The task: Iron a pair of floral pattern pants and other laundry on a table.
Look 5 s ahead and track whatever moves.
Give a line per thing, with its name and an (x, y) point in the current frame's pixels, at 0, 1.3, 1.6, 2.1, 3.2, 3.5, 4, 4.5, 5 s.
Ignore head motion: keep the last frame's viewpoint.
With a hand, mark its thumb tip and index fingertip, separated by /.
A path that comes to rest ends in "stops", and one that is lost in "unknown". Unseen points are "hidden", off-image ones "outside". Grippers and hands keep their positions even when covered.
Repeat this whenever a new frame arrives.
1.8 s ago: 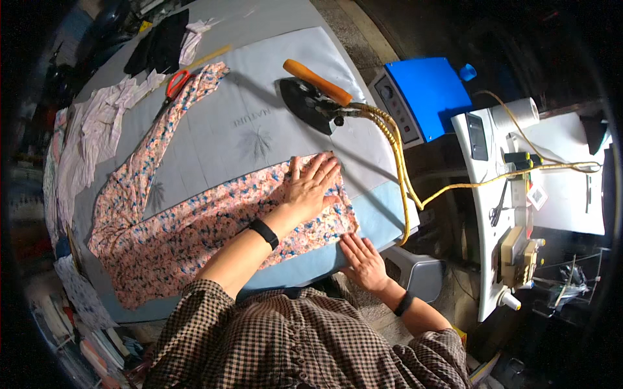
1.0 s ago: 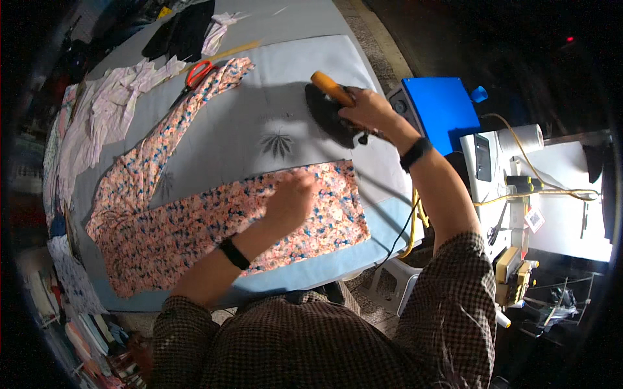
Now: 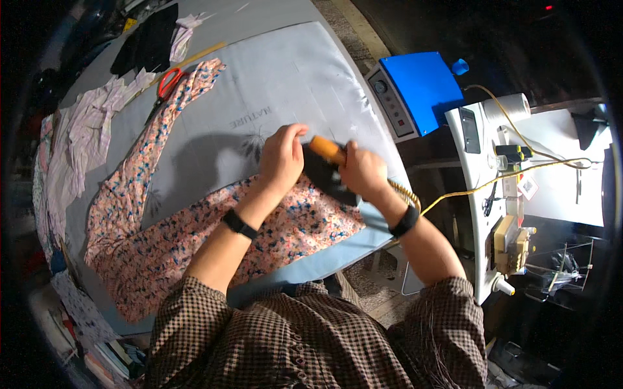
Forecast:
black steam iron with wooden handle: (330, 171) (308, 219) (280, 179) (315, 218) (327, 215) (339, 211) (253, 238) (293, 216) (376, 200)
left hand: (297, 137)/(303, 129) (275, 263)/(268, 239) (276, 268)/(271, 253) (242, 267)/(236, 256) (316, 269)/(319, 256) (252, 261)/(242, 242) (218, 264)/(196, 248) (220, 267)/(190, 244) (217, 270)/(193, 250)
right hand: (347, 160)/(354, 152) (321, 217)/(318, 205) (293, 168)/(290, 154) (331, 211)/(318, 197) (340, 209)/(330, 200) (354, 207)/(347, 195) (267, 236)/(258, 222) (306, 208)/(302, 198) (393, 195)/(398, 183)

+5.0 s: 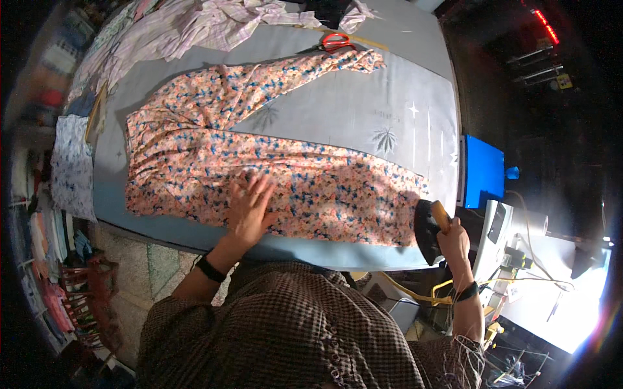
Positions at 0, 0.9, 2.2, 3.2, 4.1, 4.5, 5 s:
black steam iron with wooden handle: (431, 230) (321, 202) (290, 195) (290, 195) (288, 193) (291, 205) (221, 197)
pink floral pants: (224, 162) (224, 162) (225, 157) (223, 152) stops
left hand: (276, 214)/(271, 182) (249, 218)/(238, 191) (139, 174)/(135, 160) (214, 205)/(219, 166) (211, 208)/(213, 159) (208, 214)/(214, 161) (188, 188)/(192, 163)
right hand: (446, 232)/(453, 226) (335, 204)/(331, 191) (180, 225)/(172, 196) (185, 226)/(181, 212) (289, 198)/(295, 176) (303, 213)/(301, 188) (229, 201)/(228, 186)

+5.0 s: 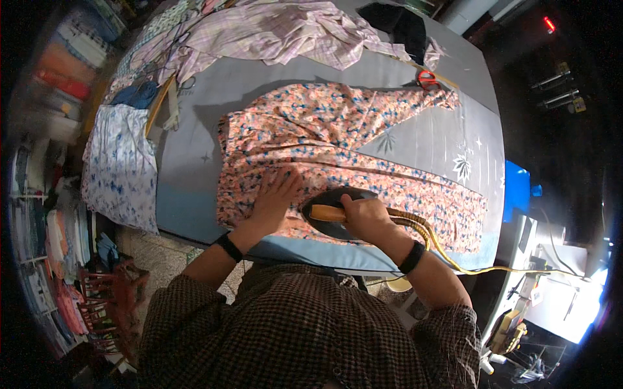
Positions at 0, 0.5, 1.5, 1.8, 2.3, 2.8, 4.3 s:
black steam iron with wooden handle: (339, 214) (336, 210) (276, 199) (260, 194) (287, 202) (395, 209) (478, 221)
pink floral pants: (336, 165) (329, 165) (329, 160) (330, 164) (334, 165) (325, 166) (357, 187)
left hand: (289, 203)/(301, 178) (247, 198)/(229, 178) (236, 191)/(231, 196) (231, 186)/(229, 186) (233, 185)/(222, 175) (231, 183)/(221, 187) (283, 199)/(266, 182)
right hand: (348, 218)/(347, 204) (346, 214)/(350, 196) (288, 202)/(290, 185) (266, 192)/(269, 175) (288, 200)/(291, 195) (411, 207)/(413, 196) (488, 222)/(491, 216)

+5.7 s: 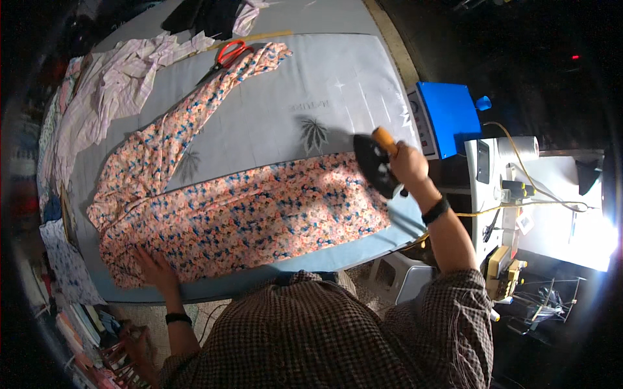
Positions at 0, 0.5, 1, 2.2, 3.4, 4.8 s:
black steam iron with wooden handle: (379, 162) (370, 112) (342, 213) (367, 105) stops
pink floral pants: (195, 214) (195, 214) (195, 214) (174, 214) (172, 153) (201, 199)
right hand: (395, 149)/(397, 151) (383, 103)/(388, 99) (353, 213)/(354, 206) (370, 148)/(375, 134) (420, 124)/(418, 123) (374, 183)/(377, 181)

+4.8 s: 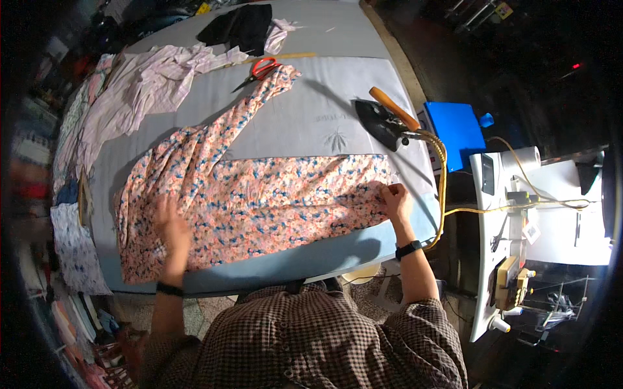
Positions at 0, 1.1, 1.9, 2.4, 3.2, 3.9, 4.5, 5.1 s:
black steam iron with wooden handle: (384, 120) (384, 120) (384, 120) (384, 120) (359, 171) (271, 210) (181, 215) (350, 197)
left hand: (175, 217)/(172, 196) (327, 214)/(332, 187) (351, 200)/(368, 181) (386, 196)/(390, 173) (276, 225)/(262, 202) (207, 229)/(187, 211) (190, 232)/(172, 220) (182, 229)/(164, 216)
right hand: (388, 190)/(390, 189) (361, 190)/(368, 169) (366, 212)/(372, 186) (385, 232)/(391, 203) (376, 170)/(365, 146) (292, 208)/(286, 190) (178, 220)/(194, 204) (367, 190)/(365, 180)

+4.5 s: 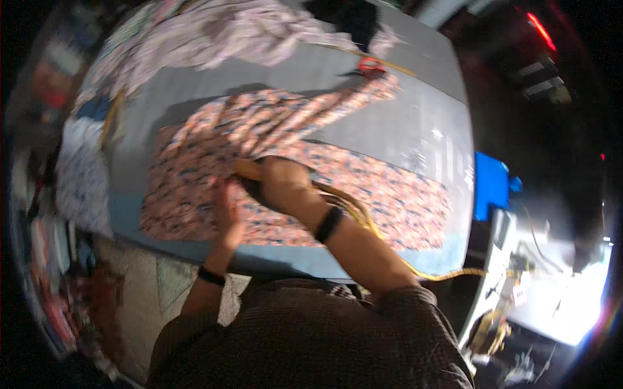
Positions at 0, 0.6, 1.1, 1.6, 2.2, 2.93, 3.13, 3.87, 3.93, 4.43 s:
black steam iron with wooden handle: (268, 182) (420, 219) (457, 184) (461, 159) (465, 164) stops
pink floral pants: (282, 148) (282, 148) (331, 182) (319, 170) (271, 233) (322, 29) (232, 72) (345, 137) (347, 141) (344, 156)
left hand: (240, 198)/(225, 178) (239, 193)/(224, 172) (331, 112)/(327, 92) (364, 117)/(364, 120) unknown
right hand: (249, 184)/(270, 172) (427, 217)/(427, 207) (461, 178)/(462, 179) (454, 159)/(465, 145) (306, 217)/(308, 190) unknown

